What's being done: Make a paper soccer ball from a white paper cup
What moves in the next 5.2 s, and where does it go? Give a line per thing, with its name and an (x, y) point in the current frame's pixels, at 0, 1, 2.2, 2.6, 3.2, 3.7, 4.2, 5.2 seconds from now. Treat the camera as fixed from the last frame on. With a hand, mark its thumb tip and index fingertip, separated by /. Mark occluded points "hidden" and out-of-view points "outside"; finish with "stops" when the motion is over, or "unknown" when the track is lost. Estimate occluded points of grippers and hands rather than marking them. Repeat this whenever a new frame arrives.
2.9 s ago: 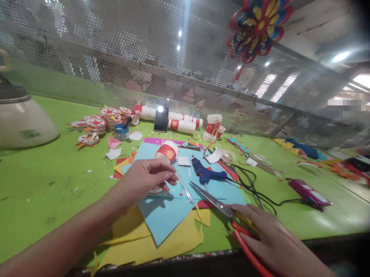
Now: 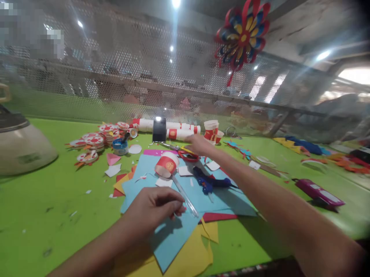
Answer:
blue hot glue gun: (205, 181) (204, 182) (218, 170) (198, 184) (191, 185) (186, 187) stops
tiny red paper piece: hidden hidden hidden (155, 187) (163, 191) stops
left hand: (185, 208)/(185, 210) (166, 183)/(162, 184) (152, 180)/(150, 183) (152, 184)/(151, 187) (159, 184)/(157, 188) (161, 188)/(157, 193) (157, 192)/(158, 197) (155, 193)/(156, 200)
right hand: (182, 146)/(182, 141) (218, 186)/(207, 180) (222, 181)/(215, 174) (204, 193)/(198, 195) (197, 193)/(201, 200) (190, 193)/(199, 203) (194, 193)/(202, 203) (191, 194)/(203, 205)

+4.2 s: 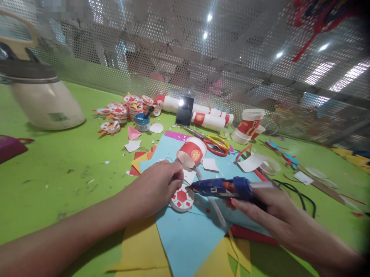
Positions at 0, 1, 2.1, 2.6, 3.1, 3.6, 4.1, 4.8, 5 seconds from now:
blue hot glue gun: (224, 189) (221, 189) (221, 188) (221, 187) (220, 187) (218, 184) (256, 182) (227, 185) (229, 188)
left hand: (177, 181)/(178, 187) (175, 181)/(176, 190) (174, 181)/(174, 190) (174, 181)/(175, 190) (175, 180)/(175, 190) (176, 181)/(175, 189) (175, 182)/(177, 188) (190, 176)/(185, 179) (193, 179)/(186, 184)
right hand: (231, 200)/(236, 213) (228, 200)/(239, 217) (227, 199)/(241, 216) (226, 198)/(236, 213) (226, 197)/(234, 211) (224, 194)/(233, 204) (267, 195)/(260, 200) (244, 195)/(233, 183) (248, 194)/(237, 184)

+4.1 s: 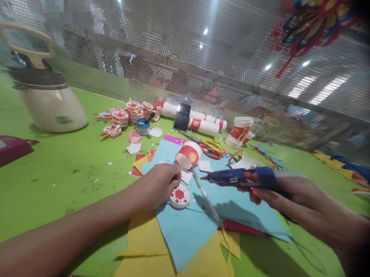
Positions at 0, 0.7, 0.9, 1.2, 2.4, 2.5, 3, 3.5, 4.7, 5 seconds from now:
blue hot glue gun: (243, 178) (221, 184) (222, 186) (246, 199) stops
white paper disc with red soccer pattern: (179, 195) (179, 195) (179, 195) (179, 195) (179, 195) (179, 195) (180, 194) (180, 198) (186, 202) (187, 199)
tiny red paper piece: hidden hidden hidden hidden (192, 182) (192, 182) (197, 186) (197, 188) (186, 193) (184, 194)
left hand: (174, 181)/(175, 187) (188, 174)/(183, 178) (191, 177)/(185, 181) (198, 184)/(188, 189) (195, 182)/(188, 185) (195, 182)/(189, 185) (166, 203)/(189, 180) (176, 215)/(192, 185) (185, 214)/(182, 196) (186, 209)/(185, 195)
right hand: (251, 189)/(247, 195) (235, 193)/(226, 183) (238, 191)/(229, 183) (203, 187)/(200, 197) (191, 182)/(190, 192) (192, 181)/(191, 191) (198, 187)/(197, 195) (199, 191)/(198, 196) (191, 196)/(189, 208) (192, 196)/(189, 207)

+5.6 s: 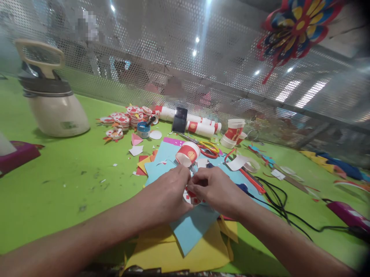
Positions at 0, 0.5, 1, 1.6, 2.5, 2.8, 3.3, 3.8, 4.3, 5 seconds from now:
right hand: (193, 189)/(194, 198) (192, 190)/(192, 197) (193, 189)/(192, 199) (197, 185)/(188, 191) (197, 195)/(186, 199) (198, 195)/(187, 198) (195, 193)/(185, 199) (194, 194)/(184, 198) (200, 193)/(190, 195) (203, 189)/(195, 188)

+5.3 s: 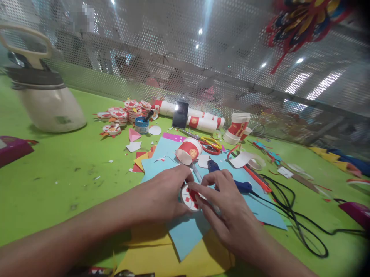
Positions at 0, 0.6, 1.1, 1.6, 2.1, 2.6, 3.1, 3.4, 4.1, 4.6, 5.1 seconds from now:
blue hot glue gun: (219, 170) (219, 170) (219, 170) (219, 170) (219, 170) (219, 170) (219, 170) (219, 170) (221, 177) (220, 178) (248, 173)
white paper disc with red soccer pattern: (192, 196) (192, 198) (194, 199) (192, 200) (194, 201) (199, 194) (201, 192) (200, 193) (187, 182) (186, 185) (184, 187)
left hand: (193, 211)/(190, 190) (193, 211)/(190, 191) (194, 213)/(190, 192) (192, 215)/(189, 193) (195, 216)/(190, 193) (192, 209)/(199, 185) (194, 208)/(202, 182) (193, 212)/(204, 180) (188, 195)/(191, 172) (189, 200)/(190, 175) (188, 203)/(182, 181)
right hand: (203, 196)/(189, 195) (196, 205)/(188, 198) (199, 208)/(191, 196) (192, 213)/(188, 202) (199, 212)/(193, 199) (215, 176)/(210, 176) (207, 182)/(202, 187) (208, 182)/(202, 187) (232, 180)/(226, 176) (235, 186)/(224, 179) (243, 184)/(234, 189)

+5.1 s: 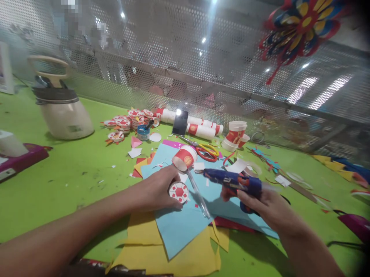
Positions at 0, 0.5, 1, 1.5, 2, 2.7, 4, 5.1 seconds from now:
blue hot glue gun: (236, 181) (212, 193) (210, 192) (208, 192) (209, 192) (209, 192) (232, 177) (212, 179)
left hand: (181, 207)/(177, 187) (181, 208)/(177, 189) (181, 209)/(180, 188) (180, 210)/(178, 189) (180, 210)/(177, 190) (181, 210)/(178, 190) (181, 206)/(178, 187) (175, 204)/(173, 193)
right hand: (231, 191)/(225, 196) (209, 203)/(210, 212) (207, 201)/(208, 213) (205, 199)/(206, 211) (206, 201)/(206, 212) (205, 200)/(206, 212) (228, 183)/(226, 177) (196, 204)/(200, 211)

